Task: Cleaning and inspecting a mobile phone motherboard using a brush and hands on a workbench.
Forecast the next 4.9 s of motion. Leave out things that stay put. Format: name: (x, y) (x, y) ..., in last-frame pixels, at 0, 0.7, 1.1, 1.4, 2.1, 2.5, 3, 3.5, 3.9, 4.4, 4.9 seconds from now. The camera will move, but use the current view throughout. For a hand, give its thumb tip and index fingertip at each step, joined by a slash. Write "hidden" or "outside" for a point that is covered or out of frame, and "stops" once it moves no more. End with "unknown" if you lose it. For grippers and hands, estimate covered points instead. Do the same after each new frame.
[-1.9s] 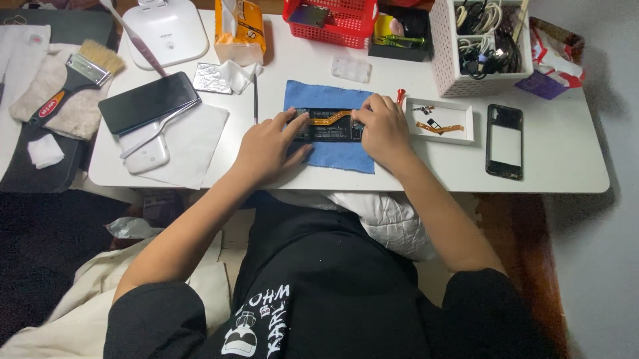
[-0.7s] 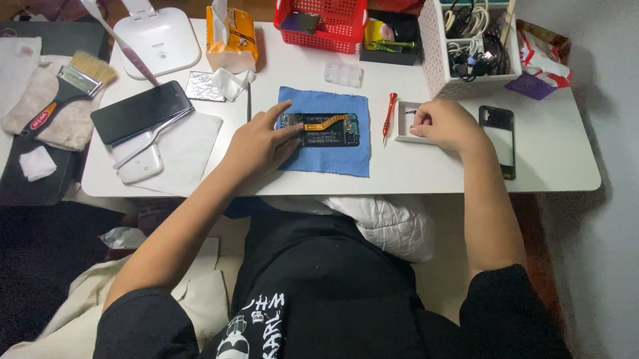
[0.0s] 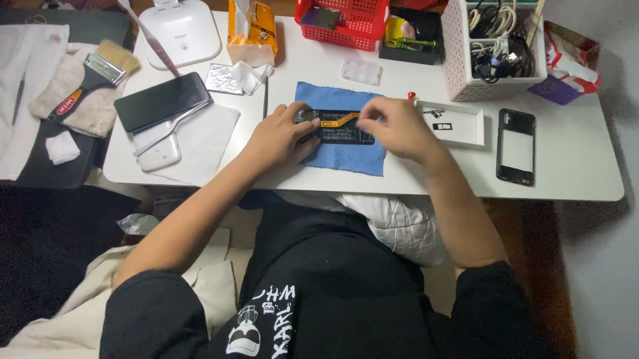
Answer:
opened smartphone with exposed circuit board: (334, 127) (319, 130) (318, 132) (317, 135) (329, 127) stops
left hand: (311, 139)/(316, 124) (297, 142)/(303, 127) (300, 145)/(303, 130) (301, 145)/(303, 131) (305, 147)/(310, 128) (308, 148)/(308, 136) (309, 150)/(310, 139) (309, 151)/(312, 136) (309, 149)/(311, 135) (304, 142)/(306, 111) (303, 140)/(303, 111)
right hand: (362, 123)/(360, 121) (315, 128)/(316, 128) (314, 130)/(317, 131) (312, 127)/(323, 128) (328, 104)/(336, 105) (369, 123)/(359, 119) (370, 127)/(358, 128) (372, 128)/(356, 123) (412, 109)/(402, 102) (444, 132)/(444, 121) (450, 122)/(451, 112)

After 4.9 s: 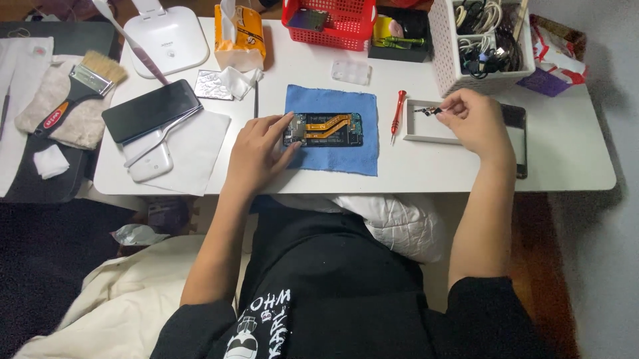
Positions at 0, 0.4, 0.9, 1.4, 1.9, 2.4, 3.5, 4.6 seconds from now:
small thin black flex connector: (427, 110) (426, 110) (428, 114) (448, 104) (381, 114) (305, 125) (311, 116) (302, 123)
left hand: (296, 143)/(293, 114) (296, 143)/(292, 116) (295, 144)/(291, 120) (293, 144)/(291, 120) (309, 143)/(312, 126) (289, 126)/(284, 130) (305, 144)/(300, 131) (306, 145)/(299, 130)
right hand: (443, 117)/(444, 108) (439, 113)/(434, 104) (436, 116)/(437, 115) (446, 110)/(446, 95) (324, 138)/(320, 130) (308, 132)/(302, 123) (309, 101)/(306, 104) (306, 118)/(310, 116)

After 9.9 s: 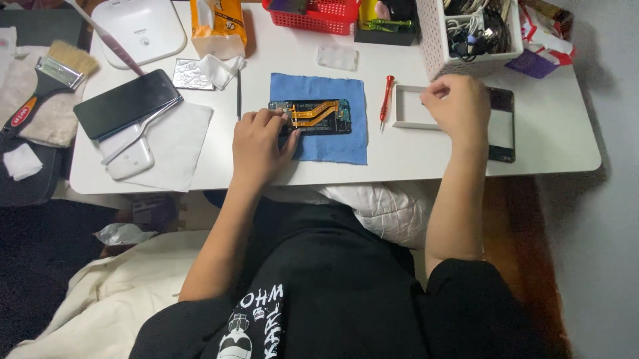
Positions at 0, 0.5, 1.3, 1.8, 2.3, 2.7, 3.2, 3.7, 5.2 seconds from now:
opened smartphone with exposed circuit board: (310, 117) (306, 120) (298, 125) (293, 125) (286, 125) (291, 125) (295, 125) (294, 123) (287, 124)
thin metal pry tool: (239, 96) (239, 96) (239, 96) (253, 100) stops
left hand: (294, 132)/(286, 122) (245, 130)/(234, 100) (264, 123)/(265, 115) (270, 128)/(270, 119) (269, 129)/(269, 119) (271, 130)/(271, 127) (275, 131)/(276, 125) (279, 126)/(276, 117) (271, 125)/(269, 119)
right hand: (428, 95)/(429, 94) (402, 88)/(407, 93) (276, 102)/(273, 100) (278, 105)/(277, 100) (274, 113)/(277, 106) (271, 110)/(280, 105) (267, 109)/(280, 105) (266, 105)/(283, 103) (276, 113)/(278, 106)

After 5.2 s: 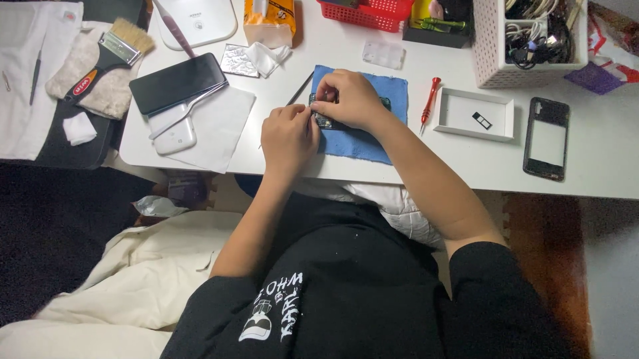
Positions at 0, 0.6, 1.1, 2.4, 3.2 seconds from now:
opened smartphone with exposed circuit board: (327, 119) (343, 117) (347, 114) (352, 127) (357, 127)
left hand: (311, 118)/(310, 112) (311, 119)/(308, 114) (316, 120)/(309, 117) (331, 129)/(323, 95) (343, 139)/(330, 103)
right hand: (317, 106)/(320, 100) (311, 110)/(316, 100) (346, 126)/(351, 96) (425, 108)/(425, 96) (522, 139)/(511, 120)

